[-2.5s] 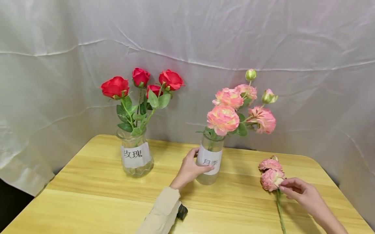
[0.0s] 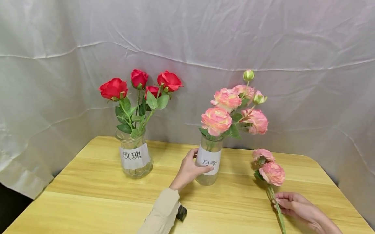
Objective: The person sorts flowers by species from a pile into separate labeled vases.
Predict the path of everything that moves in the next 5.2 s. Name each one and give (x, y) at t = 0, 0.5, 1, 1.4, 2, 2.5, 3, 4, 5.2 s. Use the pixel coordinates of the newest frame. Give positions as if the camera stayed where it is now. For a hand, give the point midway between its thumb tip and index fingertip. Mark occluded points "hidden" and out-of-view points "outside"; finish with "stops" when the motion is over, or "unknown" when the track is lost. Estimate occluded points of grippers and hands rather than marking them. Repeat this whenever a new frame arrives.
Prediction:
pink flower stem with two blooms and a bud: (271, 175) (280, 170) (290, 164) (300, 165) (298, 159) (295, 145) (309, 135) (311, 127) (266, 107)

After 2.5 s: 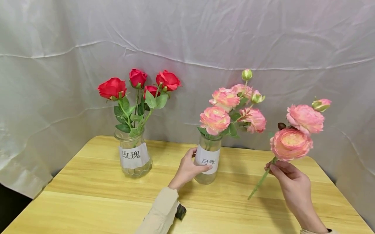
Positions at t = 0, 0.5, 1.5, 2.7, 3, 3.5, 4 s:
pink flower stem with two blooms and a bud: (292, 144) (305, 134) (307, 126) (264, 106) (260, 108) (255, 122) (250, 124)
right hand: (271, 165) (272, 150) (263, 132) (236, 126) (234, 125) (231, 129) (227, 136)

